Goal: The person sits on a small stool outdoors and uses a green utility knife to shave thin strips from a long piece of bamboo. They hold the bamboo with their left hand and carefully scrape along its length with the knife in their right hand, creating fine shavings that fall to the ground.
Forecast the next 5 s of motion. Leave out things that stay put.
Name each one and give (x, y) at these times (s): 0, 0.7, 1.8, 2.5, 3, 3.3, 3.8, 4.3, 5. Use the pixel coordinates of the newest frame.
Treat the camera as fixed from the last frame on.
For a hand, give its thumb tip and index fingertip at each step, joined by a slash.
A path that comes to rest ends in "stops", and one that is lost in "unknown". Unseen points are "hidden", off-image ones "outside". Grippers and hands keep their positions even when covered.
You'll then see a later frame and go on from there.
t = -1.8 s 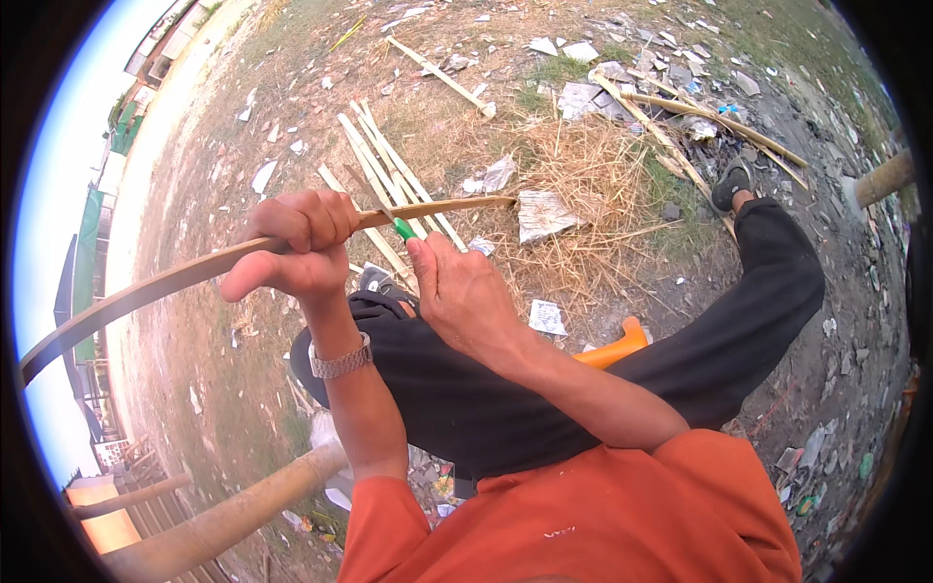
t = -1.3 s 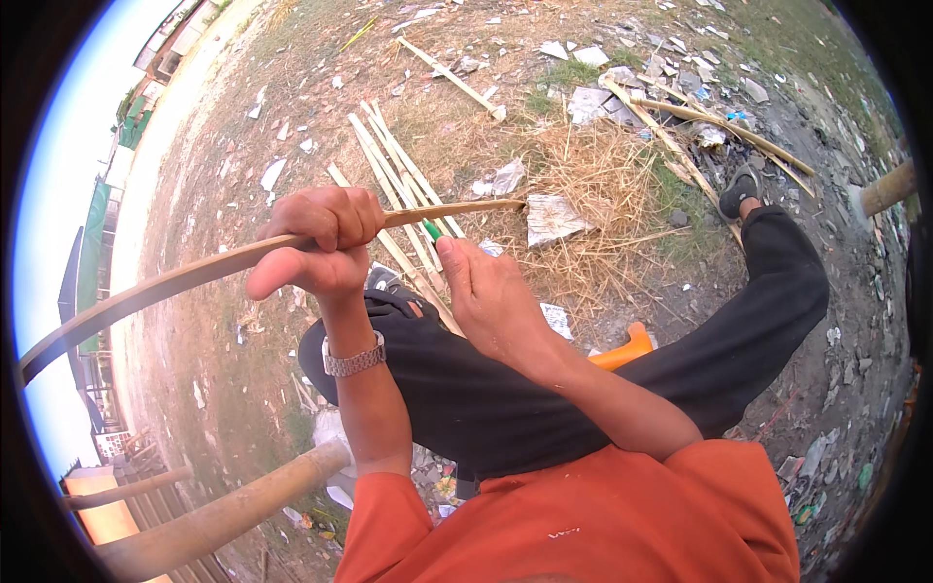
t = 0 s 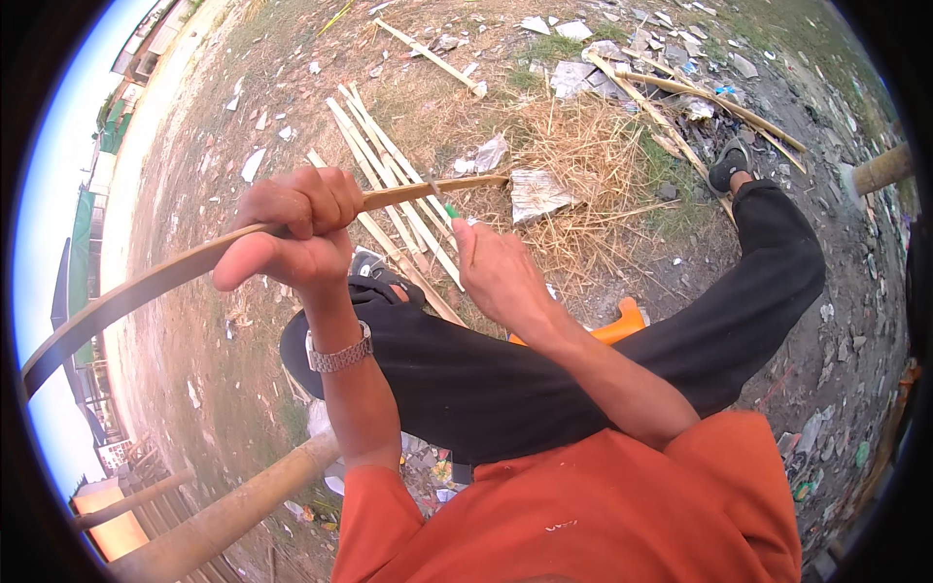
long bamboo strip: (370, 200) (355, 200) (355, 205) (349, 207) (350, 196) (354, 201) (345, 195) (354, 194) (342, 200)
green utility knife: (452, 211) (443, 209) (449, 213) (442, 216) (466, 205) (457, 207) (456, 213) (462, 209) (468, 199)
left hand: (215, 309)/(295, 240) (205, 293)/(287, 229) (203, 287)/(284, 228) (195, 292)/(276, 233) (200, 294)/(278, 233) (205, 288)/(287, 230) (198, 276)/(278, 226) (200, 275)/(281, 226) (191, 267)/(271, 224)
right hand: (462, 235)/(474, 265) (449, 226)/(463, 253) (459, 223)/(466, 247) (455, 225)/(464, 253) (470, 215)/(478, 238) (468, 215)/(472, 241) (461, 229)/(468, 251) (462, 221)/(467, 243) (474, 205)/(476, 231)

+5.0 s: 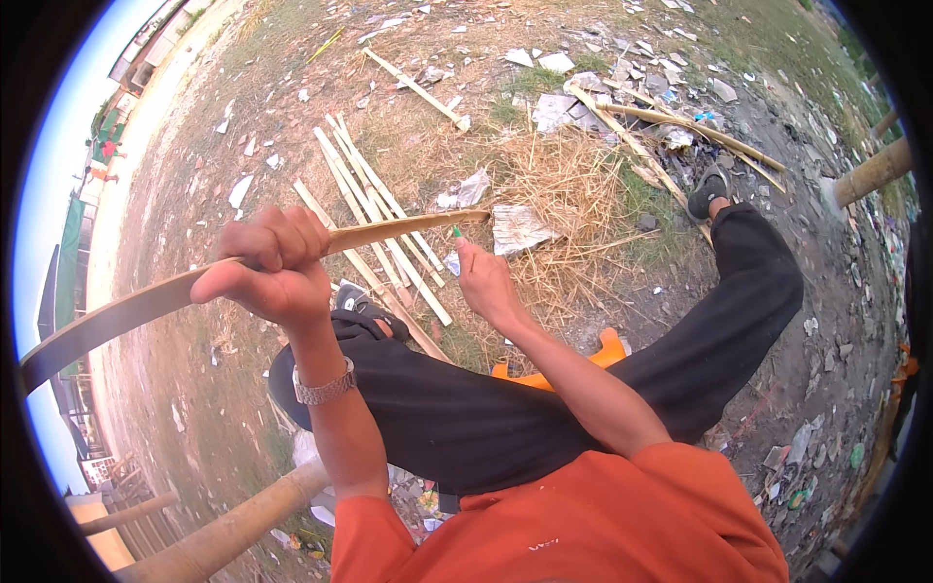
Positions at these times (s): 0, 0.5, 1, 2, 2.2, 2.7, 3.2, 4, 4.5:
long bamboo strip: (337, 240) (330, 234) (322, 236) (336, 228) (332, 239) (330, 223) (321, 237) (215, 283) (208, 279)
green utility knife: (456, 233) (438, 224) (483, 237) (501, 233) (521, 244) (503, 234) (435, 207) (399, 251) (385, 254)
left hand: (191, 299)/(268, 259) (176, 286)/(251, 255) (173, 289)/(245, 263) (178, 296)/(252, 261) (181, 303)/(252, 266) (179, 285)/(250, 254) (192, 297)/(261, 258) (195, 315)/(270, 269) (189, 306)/(265, 263)
right hand: (461, 240)/(463, 265) (446, 232)/(456, 251) (492, 241)/(494, 274) (497, 234)/(511, 256) (518, 243)/(528, 266) (494, 240)/(505, 256) (447, 216)/(448, 247) (406, 263)/(415, 279) (408, 262)/(421, 285)

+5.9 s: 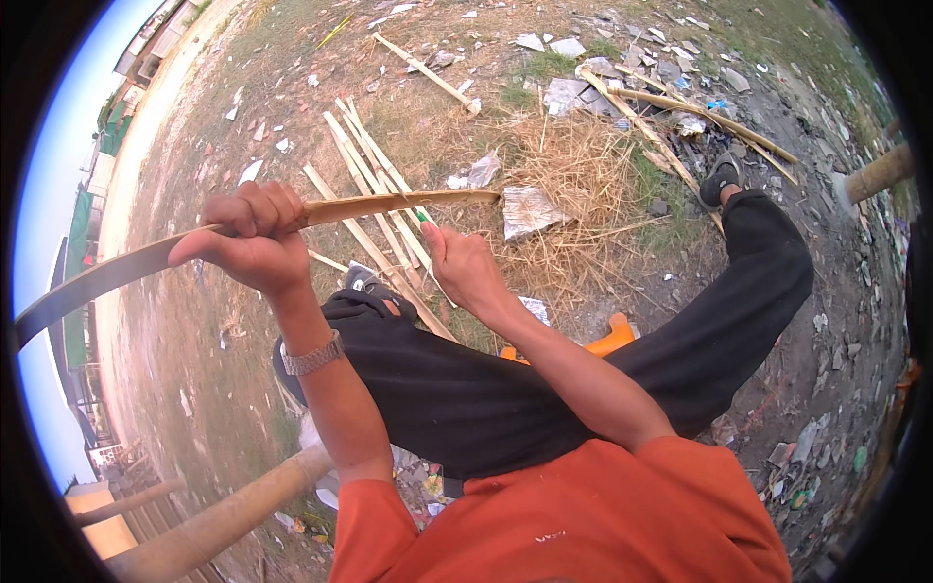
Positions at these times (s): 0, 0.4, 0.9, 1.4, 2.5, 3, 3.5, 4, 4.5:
long bamboo strip: (315, 213) (320, 212) (329, 204) (321, 216) (336, 220) (330, 214) (324, 211) (319, 203) (322, 211)
green utility knife: (423, 217) (454, 213) (435, 200) (453, 212) (437, 220) (477, 216) (485, 212) (505, 177) (409, 225)
left hand: (168, 266)/(244, 233) (158, 273)/(233, 238) (143, 272)/(212, 237) (137, 299)/(207, 256) (124, 308)/(194, 264) (144, 300)/(217, 256) (151, 282)/(225, 248) (160, 270)/(237, 229) (170, 305)/(245, 244)
right hand: (436, 225)/(444, 247) (460, 218)/(465, 248) (444, 202)/(453, 237) (459, 217)/(468, 252) (443, 229)/(441, 256) (481, 219)/(484, 245) (483, 215)/(494, 235) (509, 179)/(516, 204) (424, 236)/(438, 259)

